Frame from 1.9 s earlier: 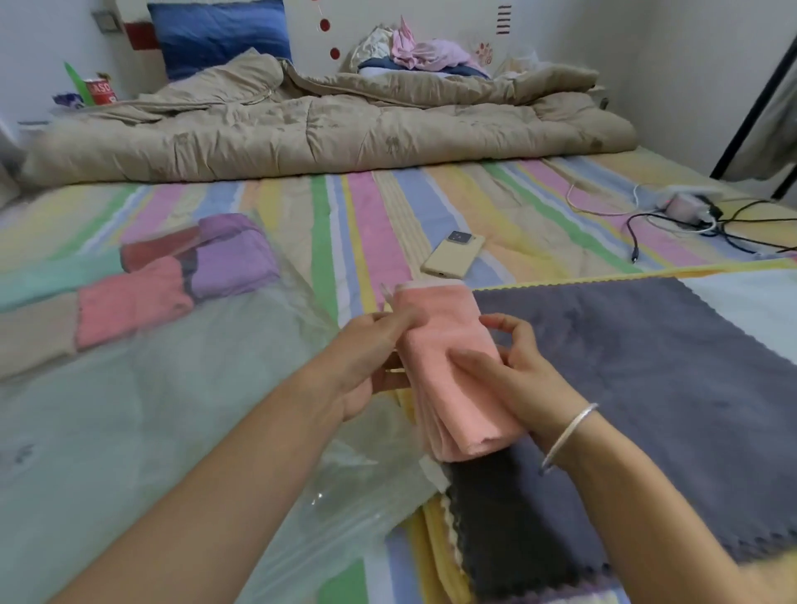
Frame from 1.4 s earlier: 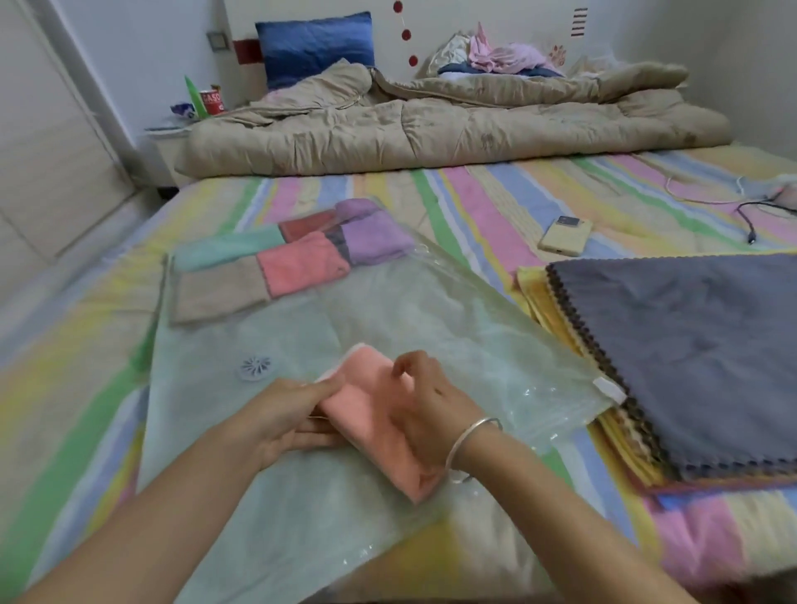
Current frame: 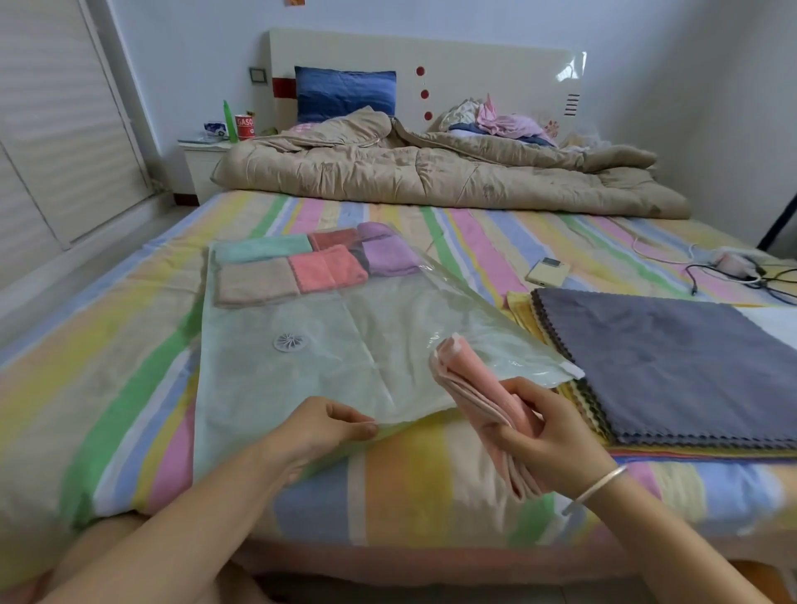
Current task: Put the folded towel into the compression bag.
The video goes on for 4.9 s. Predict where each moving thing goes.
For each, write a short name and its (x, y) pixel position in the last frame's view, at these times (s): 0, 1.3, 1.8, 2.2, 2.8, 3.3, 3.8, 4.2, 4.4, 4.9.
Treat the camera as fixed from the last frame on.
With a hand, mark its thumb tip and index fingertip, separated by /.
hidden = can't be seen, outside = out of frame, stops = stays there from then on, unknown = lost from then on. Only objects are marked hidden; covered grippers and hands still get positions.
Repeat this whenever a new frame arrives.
peach towel: (488, 411) (370, 304) (295, 247) (272, 235) (272, 232) (259, 231) (245, 237) (252, 242) stops
clear compression bag: (349, 336) (346, 349) (330, 322) (350, 309) (347, 309) (344, 310) (343, 310) (343, 314) (342, 313) (327, 317)
left hand: (381, 431)/(375, 431) (349, 267)/(360, 287) (206, 240)/(209, 239) (233, 253)/(228, 243) (233, 254)/(225, 243) (230, 251)/(219, 241) (225, 259)/(212, 246) (224, 264)/(213, 247) (221, 264)/(211, 246) (264, 291)/(263, 257)
right hand: (490, 428)/(479, 401) (366, 318)/(355, 292) (322, 262)/(306, 246) (287, 239)/(282, 231) (262, 259)/(254, 249) (245, 233)/(241, 227) (245, 247)/(226, 242) (259, 248)/(249, 236) (255, 258)/(245, 238) (289, 287)/(300, 304)

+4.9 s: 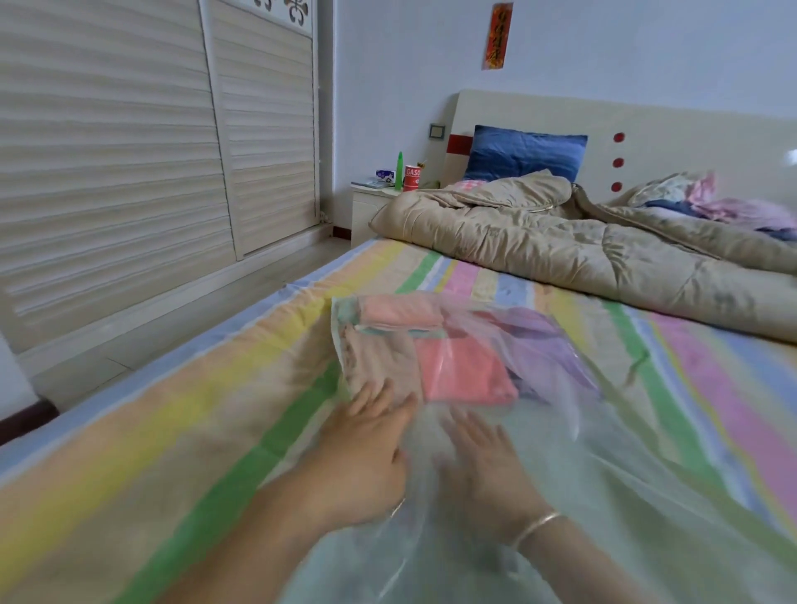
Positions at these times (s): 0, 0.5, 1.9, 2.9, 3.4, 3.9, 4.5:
clear compression bag: (467, 455) (569, 535) stops
left hand: (402, 432)/(414, 371) outside/(384, 594) outside outside outside outside outside
right hand: (436, 424)/(440, 435) outside unknown

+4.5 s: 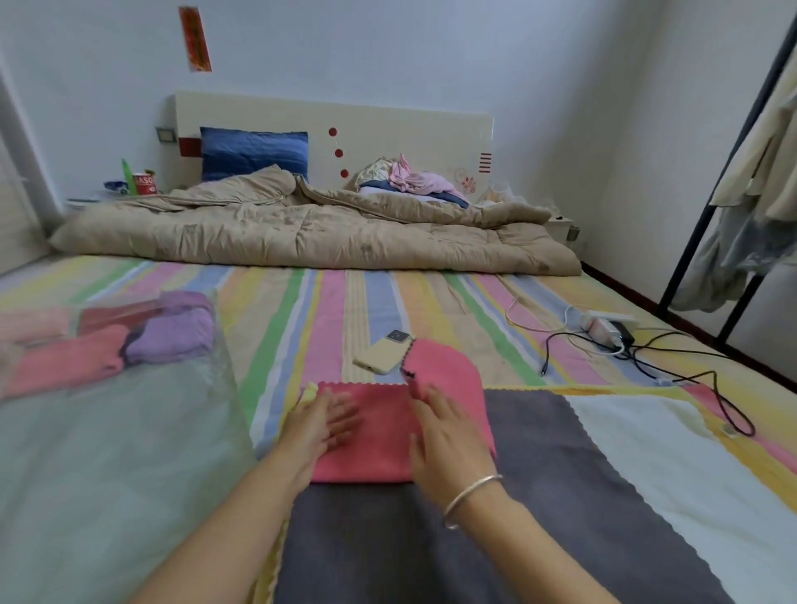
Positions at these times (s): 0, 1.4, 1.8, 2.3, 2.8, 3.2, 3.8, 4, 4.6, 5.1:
pink and gray towel: (401, 426) (385, 430) (391, 430) (390, 435) (388, 434) (361, 425) (342, 420) (348, 430) (157, 452) (73, 528)
left hand: (331, 388)/(352, 398) (320, 407)/(329, 371) (400, 409)/(394, 374) (402, 415)/(399, 378) (414, 428)/(414, 388) (348, 394)/(356, 373) (327, 396)/(313, 387) (325, 404)/(319, 392) (122, 390)/(131, 403) (59, 486)/(53, 485)
right hand: (420, 433)/(412, 409) (462, 424)/(439, 396) (425, 455)/(444, 404) (456, 457)/(450, 403) (427, 419)/(424, 405) (370, 420)/(366, 360) (318, 426)/(319, 406) (347, 411)/(377, 397) (131, 440)/(127, 431) (22, 514)/(66, 496)

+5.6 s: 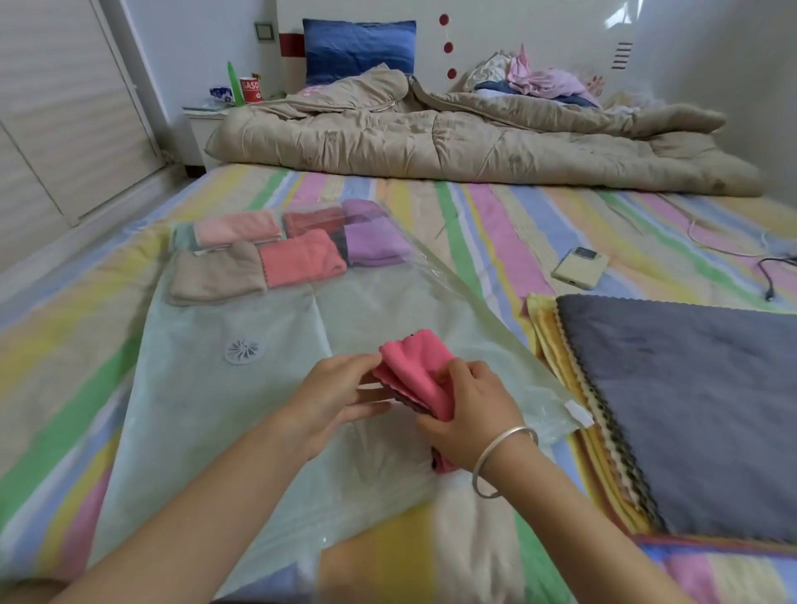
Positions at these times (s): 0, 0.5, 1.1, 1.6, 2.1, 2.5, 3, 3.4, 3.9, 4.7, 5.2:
pink and gray towel: (427, 386) (469, 422) (497, 447) (456, 485) (352, 301) (315, 237) (317, 226) stops
clear compression bag: (324, 346) (325, 343) (327, 338) (324, 341) (320, 371) (322, 335) (340, 344) (335, 344) (332, 338) (312, 351) (312, 351)
left hand: (383, 358)/(392, 366) (418, 500)/(409, 469) (400, 443)/(393, 456) (400, 377)/(394, 384) (414, 289)/(413, 327) (231, 184)/(240, 184) (267, 253)/(261, 246) (265, 252)/(260, 245) (263, 262)/(258, 252) (345, 389)/(313, 344) (680, 498)/(683, 454)
right hand: (416, 413)/(437, 375) (473, 444)/(482, 442) (531, 497)/(499, 449) (474, 540)/(475, 510) unknown

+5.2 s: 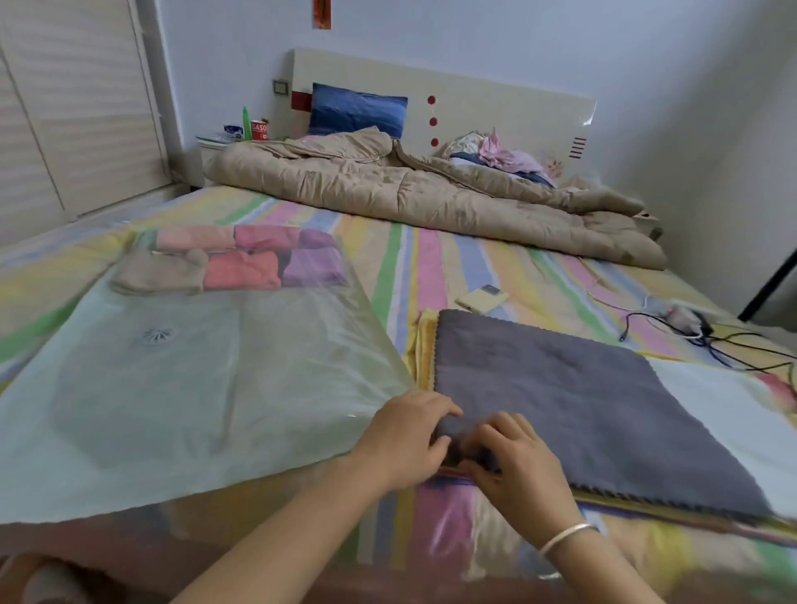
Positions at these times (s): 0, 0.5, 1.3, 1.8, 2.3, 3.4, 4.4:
purple and gray towel: (573, 401) (554, 397) (529, 412) (491, 406) (497, 404) (505, 395) (475, 375)
left hand: (448, 433)/(462, 407) (476, 437)/(465, 431) (454, 326)/(448, 334) (448, 309)/(441, 315) (453, 307)/(441, 319) (533, 357)/(520, 328) (465, 327)/(482, 333)
right hand: (459, 475)/(470, 460) (506, 448)/(499, 449) (580, 370)/(608, 378) (567, 333)/(591, 343) (615, 350)/(631, 356) (604, 381)/(621, 366) (485, 366)/(486, 345)

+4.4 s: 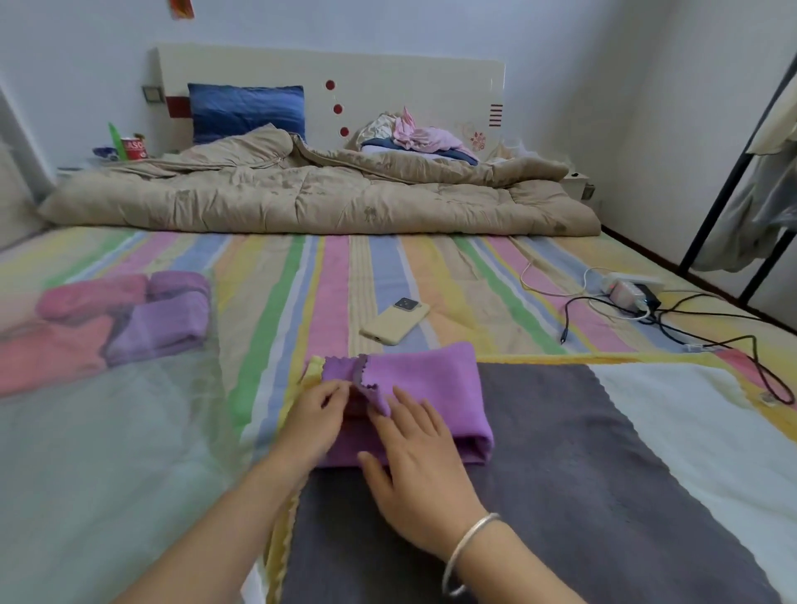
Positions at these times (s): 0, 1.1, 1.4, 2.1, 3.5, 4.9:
purple and gray towel: (411, 401) (393, 405) (392, 404) (380, 406) (452, 427) (252, 526)
left hand: (346, 388)/(366, 395) (367, 378)/(345, 397) (347, 379)/(338, 393) (343, 399)/(346, 367) (439, 429)/(425, 382) (234, 481)/(249, 478)
right hand: (364, 456)/(372, 413) (426, 429)/(426, 386) (425, 431)/(424, 392) (401, 397)/(405, 358) (495, 426)/(491, 426) (235, 514)/(241, 487)

